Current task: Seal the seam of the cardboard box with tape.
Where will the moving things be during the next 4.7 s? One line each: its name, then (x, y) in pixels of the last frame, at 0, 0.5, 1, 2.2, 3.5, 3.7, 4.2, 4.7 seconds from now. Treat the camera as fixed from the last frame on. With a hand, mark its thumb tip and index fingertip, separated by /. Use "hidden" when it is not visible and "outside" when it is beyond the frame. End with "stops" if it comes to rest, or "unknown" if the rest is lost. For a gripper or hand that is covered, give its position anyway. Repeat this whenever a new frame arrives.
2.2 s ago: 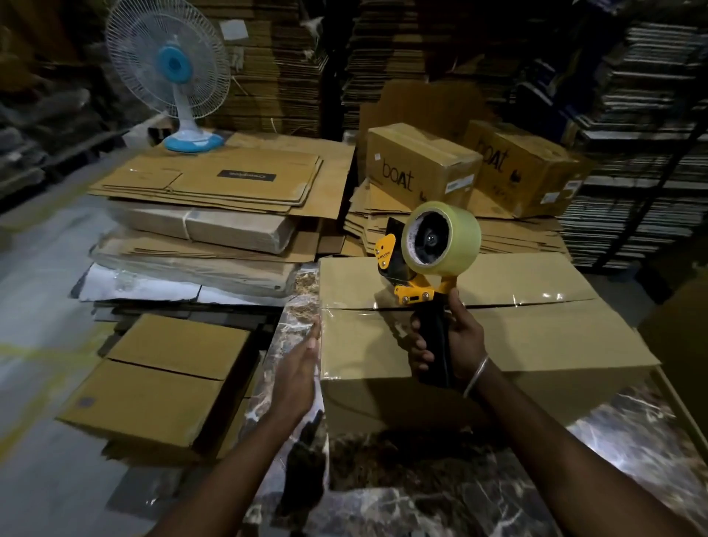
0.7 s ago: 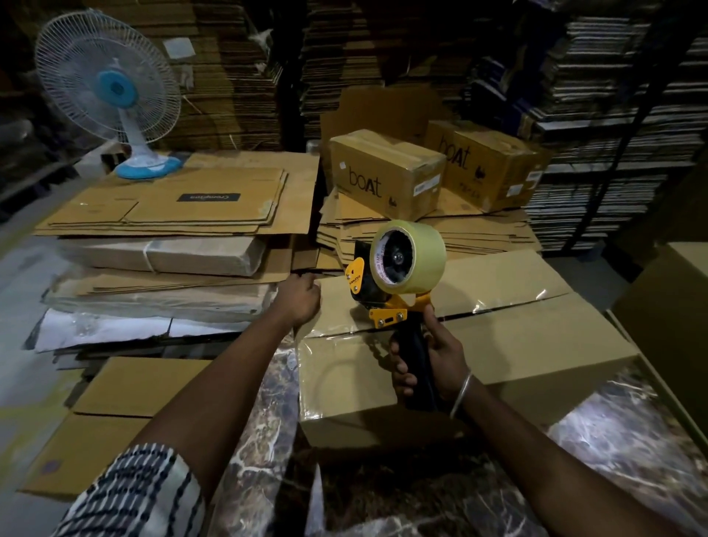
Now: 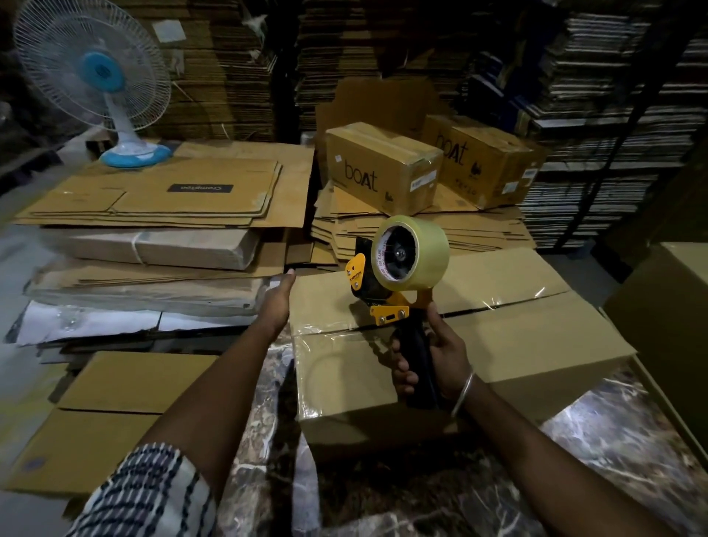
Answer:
long plain cardboard box: (456, 343) (454, 342) (533, 320) (577, 307) outside outside outside outside
yellow and black tape dispenser: (403, 295) (433, 276) (507, 266) (535, 255) (674, 246) (672, 249) (685, 242) (690, 247)
left hand: (296, 265)/(307, 290) (351, 315)/(341, 280) (412, 307)/(401, 272) (434, 325)/(428, 326) (587, 292)/(578, 287) (575, 277)/(600, 276) (577, 242)/(600, 253) (586, 249)/(617, 260)
right hand: (429, 303)/(394, 350) (462, 285)/(422, 333) (538, 277)/(498, 322) (556, 263)/(534, 307) (700, 254)/(665, 292) (695, 255)/(665, 295) outside/(665, 294) outside/(675, 300)

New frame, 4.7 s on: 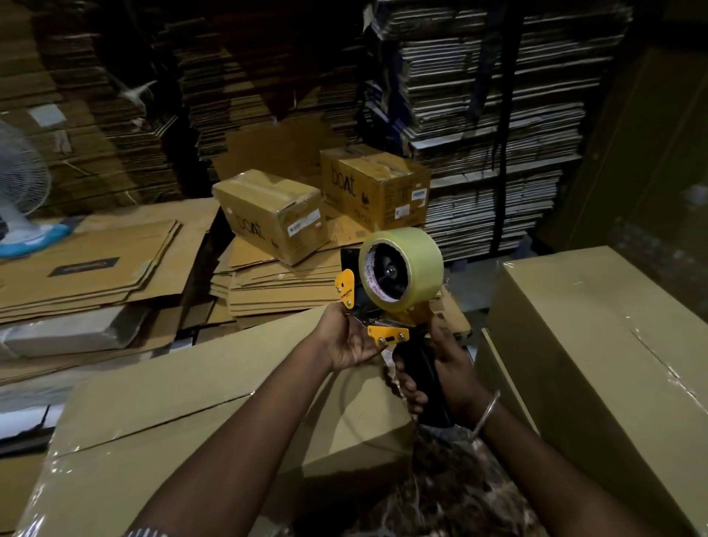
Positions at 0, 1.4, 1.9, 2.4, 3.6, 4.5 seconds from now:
long plain cardboard box: (221, 432) (221, 432) (221, 432) (221, 432) (232, 397) (153, 458)
yellow and black tape dispenser: (395, 312) (404, 317) (399, 327) (396, 330) (382, 325) (402, 375)
left hand: (361, 306)/(389, 315) (351, 317)/(357, 316) (341, 293)/(348, 298) (353, 288)/(347, 290) (351, 291)/(336, 316) (350, 303)/(361, 288)
right hand: (429, 319)/(397, 371) (430, 324)/(402, 375) (414, 336)/(396, 382) (411, 337)/(394, 385) (398, 326)/(387, 376) (431, 389)/(416, 450)

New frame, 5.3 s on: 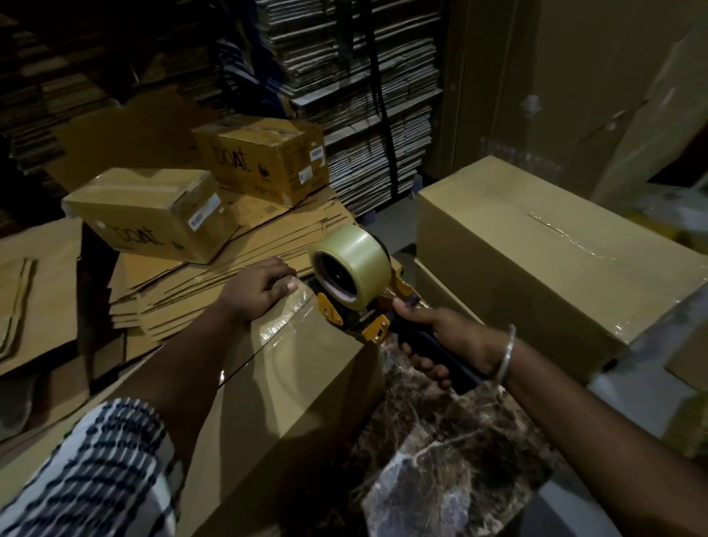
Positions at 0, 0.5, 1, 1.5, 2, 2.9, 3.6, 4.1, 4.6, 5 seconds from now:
long plain cardboard box: (210, 415) (200, 422) (182, 433) (189, 436) (193, 435) (206, 430) (208, 424) (208, 413) (200, 423) (194, 422)
yellow and black tape dispenser: (371, 304) (393, 322) (373, 310) (401, 329) (433, 365) (453, 388) (443, 371) (445, 342) (417, 358) (416, 357)
left hand: (296, 283)/(295, 276) (311, 291)/(327, 269) (317, 295)/(317, 300) (322, 293)/(323, 294) (321, 293)/(320, 291) (378, 331)/(382, 335) (380, 333)/(382, 338) (377, 330)/(371, 332) (374, 330)/(359, 327) (368, 321)/(369, 301)
right hand: (393, 302)/(410, 353) (423, 323)/(437, 376) (400, 310)/(416, 361) (429, 335)/(437, 388) (473, 384)/(470, 429) (497, 407)/(493, 452) (467, 387)/(470, 434) (463, 366)/(463, 376) (429, 383)/(440, 369) (428, 385)/(446, 363)

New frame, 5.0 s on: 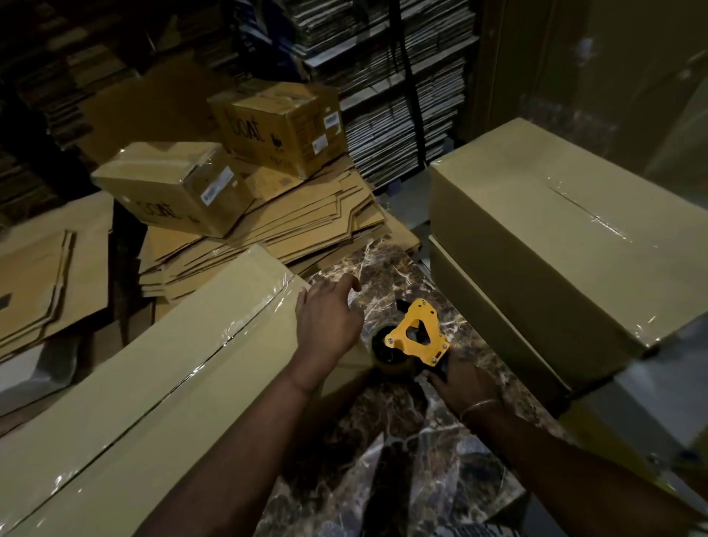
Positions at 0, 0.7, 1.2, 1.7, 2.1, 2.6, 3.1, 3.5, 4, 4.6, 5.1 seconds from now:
long plain cardboard box: (183, 404) (183, 404) (183, 404) (192, 388) (200, 378) (195, 382) (202, 405) (200, 415) (159, 467) (146, 501) outside
left hand: (354, 308)/(357, 287) (328, 313)/(345, 287) (298, 309)/(306, 275) (291, 288)/(291, 278) (258, 248)/(253, 237) (274, 248)/(266, 260) (295, 266)/(281, 278) (294, 251)/(297, 270) (270, 371)/(261, 330) (152, 513)/(163, 445) outside/(71, 534)
right hand: (426, 371)/(447, 349) (348, 289)/(334, 291) (362, 292)/(341, 310) (311, 299)/(310, 297) (312, 296)/(312, 291) (306, 294)/(310, 297) (322, 312)/(325, 309) (302, 307)/(310, 319) (296, 305)/(298, 316) (296, 332)/(266, 313) (226, 395)/(261, 337)

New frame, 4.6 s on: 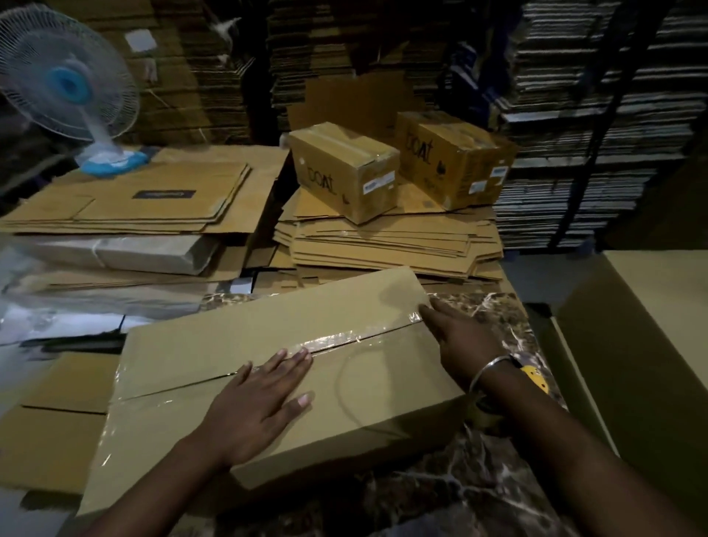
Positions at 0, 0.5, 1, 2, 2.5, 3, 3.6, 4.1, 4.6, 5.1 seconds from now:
long plain cardboard box: (282, 387) (228, 398) (222, 405) (235, 392) (228, 392) (245, 383) (247, 378) stops
left hand: (305, 397)/(314, 354) (207, 443)/(231, 377) (199, 453)/(231, 378) (79, 428)/(92, 395) (71, 426)/(96, 403) (104, 370)/(111, 352) (115, 342)/(126, 325) (115, 364)/(141, 359) (122, 317)/(139, 316) (120, 326)/(138, 337)
right hand: (439, 330)/(419, 301) (364, 346)/(405, 317) (271, 383)/(316, 352) (203, 393)/(221, 379) (78, 462)/(133, 378) (105, 453)/(136, 378) (100, 453)/(134, 379) (103, 453)/(133, 379) (107, 450)/(132, 378) (126, 426)/(151, 373)

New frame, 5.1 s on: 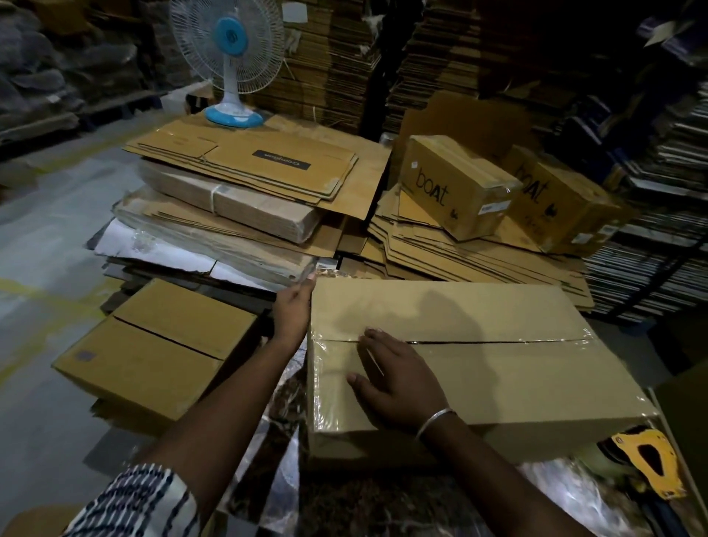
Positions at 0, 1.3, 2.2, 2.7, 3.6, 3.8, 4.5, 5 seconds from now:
long plain cardboard box: (465, 363) (447, 359) outside outside outside outside outside outside
left hand: (314, 278)/(324, 293) (400, 334)/(397, 328) (693, 314)/(636, 294) outside outside outside outside outside
right hand: (350, 374)/(358, 331) (492, 365)/(527, 370) outside outside outside outside outside outside

